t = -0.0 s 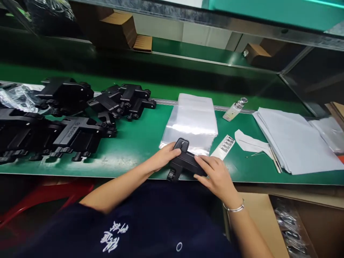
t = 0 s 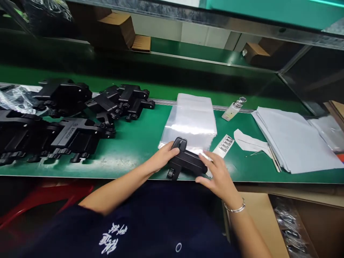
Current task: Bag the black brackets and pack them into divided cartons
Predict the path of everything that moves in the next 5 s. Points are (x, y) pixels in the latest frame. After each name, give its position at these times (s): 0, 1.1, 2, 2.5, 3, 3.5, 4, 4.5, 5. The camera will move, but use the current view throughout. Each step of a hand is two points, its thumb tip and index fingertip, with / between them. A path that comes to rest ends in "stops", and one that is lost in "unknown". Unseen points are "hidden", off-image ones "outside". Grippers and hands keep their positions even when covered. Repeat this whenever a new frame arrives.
black plastic bracket: (184, 160) (184, 162) (170, 155) (179, 150) (182, 151) (172, 146) (162, 138) (188, 154) (193, 158)
left hand: (180, 149)/(182, 147) (168, 170)/(173, 155) (156, 148)/(159, 139) (161, 138)/(168, 137) (165, 145)/(169, 136) (151, 137)/(159, 134) (140, 126)/(151, 130) (179, 158)/(181, 132) (176, 174)/(183, 140)
right hand: (202, 172)/(200, 156) (204, 165)/(204, 156) (192, 156)/(189, 156) (198, 153)/(194, 157) (198, 152)/(196, 158) (191, 151)/(190, 151) (166, 171)/(159, 164) (198, 148)/(187, 149) (205, 160)/(199, 152)

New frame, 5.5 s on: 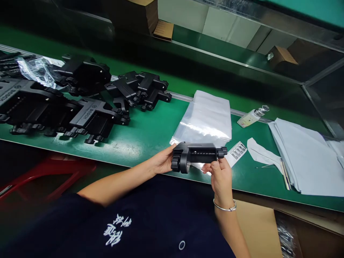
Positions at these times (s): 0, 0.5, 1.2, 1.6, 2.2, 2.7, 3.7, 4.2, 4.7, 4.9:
black plastic bracket: (196, 156) (176, 159) (176, 145) (176, 145) (176, 145) (176, 145) (183, 154) (180, 153) stops
white label backing strip: (233, 156) (233, 156) (227, 162) (229, 169) (222, 178) (227, 178) (242, 148) stops
small printed sticker: hidden hidden hidden hidden (241, 162) (254, 159) (184, 156) stops
left hand: (178, 142)/(184, 152) (181, 143)/(187, 151) (176, 137)/(173, 124) (233, 164)/(239, 151) (238, 163)/(240, 161) (234, 178)/(240, 173) (177, 150)/(182, 143) (176, 150)/(183, 144) (175, 150)/(181, 142) (175, 163)/(181, 161)
right hand: (213, 160)/(210, 157) (176, 170)/(186, 156) (240, 157)/(243, 153) (242, 161)/(240, 157) (243, 166)/(242, 162) (249, 165)/(253, 158) (189, 152)/(189, 158) stops

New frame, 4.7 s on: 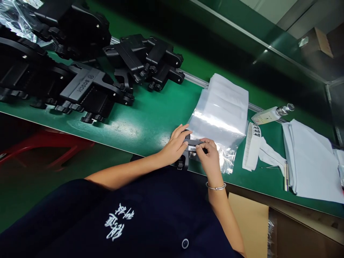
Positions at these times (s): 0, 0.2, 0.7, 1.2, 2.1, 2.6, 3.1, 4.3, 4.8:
black plastic bracket: (190, 147) (190, 147) (194, 149) (197, 145) (260, 183) hidden hidden (232, 163) (236, 157)
clear plastic bag: hidden hidden hidden (221, 141) (213, 162) (209, 172) (215, 156) (229, 151) (253, 177)
left hand: (185, 142)/(192, 134) (184, 156)/(189, 154) (191, 157)/(197, 151) (171, 125)/(174, 127) unknown
right hand: (197, 146)/(198, 151) (199, 147)/(198, 151) (204, 154)/(204, 142) (207, 157)/(201, 150) (261, 185)/(252, 169) unknown

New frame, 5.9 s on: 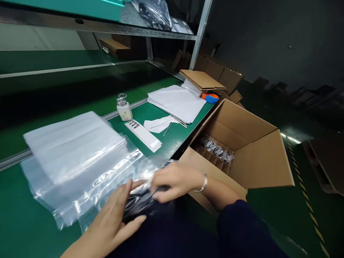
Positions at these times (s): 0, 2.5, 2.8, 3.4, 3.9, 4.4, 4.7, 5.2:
black plastic bracket: hidden outside outside (48, 228) (45, 237) outside outside outside
right hand: (157, 194)/(157, 192) (62, 246)/(13, 235) (93, 221)/(65, 216) (120, 183)/(111, 179) (124, 188)/(108, 188) (95, 198)/(101, 202) (98, 189)/(96, 186) (91, 189)/(96, 185)

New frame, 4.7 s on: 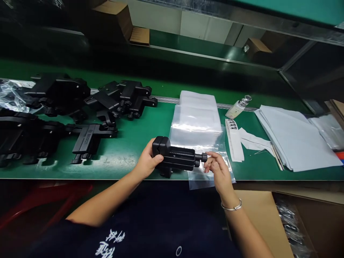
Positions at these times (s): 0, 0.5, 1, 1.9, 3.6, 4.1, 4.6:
black plastic bracket: (176, 157) (179, 155) (180, 150) (184, 151) (214, 166) (226, 172) (241, 180)
clear plastic bag: (207, 158) (207, 158) (207, 158) (207, 158) (207, 158) (197, 161) (207, 168)
left hand: (163, 156)/(164, 140) (172, 149)/(169, 139) (175, 140)/(173, 133) (179, 136)/(178, 137) (203, 151)/(207, 140) (203, 182)/(210, 165) (222, 189)/(222, 157)
right hand: (211, 159)/(205, 153) (206, 153)/(204, 151) (208, 150)/(206, 150) (213, 152)/(209, 154) (229, 155)/(217, 153) unknown

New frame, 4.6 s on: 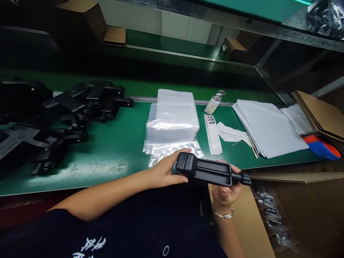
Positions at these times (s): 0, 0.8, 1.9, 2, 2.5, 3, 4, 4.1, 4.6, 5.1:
black plastic bracket: (209, 171) (193, 169) (176, 153) (178, 152) (183, 151) (183, 151) (178, 154) (179, 153) (176, 151) (175, 151)
white label backing strip: (213, 134) (213, 134) (216, 149) (215, 154) (210, 165) (208, 168) (211, 137) stops
small printed sticker: hidden hidden hidden hidden (217, 144) (221, 148) (221, 128) (195, 146) (179, 152) (178, 152)
left hand: (187, 181)/(191, 150) (179, 154)/(182, 162) (169, 144)/(171, 137) (170, 145)/(168, 133) (218, 144)/(217, 140) (222, 146)/(221, 146) (173, 148)/(180, 143) (171, 149)/(176, 142) stops
right hand: (224, 187)/(228, 167) (219, 164)/(211, 161) (219, 153)/(218, 143) (219, 157)/(217, 147) (219, 161)/(214, 159) (222, 150)/(220, 149) (219, 131)/(218, 130) (202, 142)/(200, 146) (182, 148)/(182, 153) (182, 148)/(182, 154)

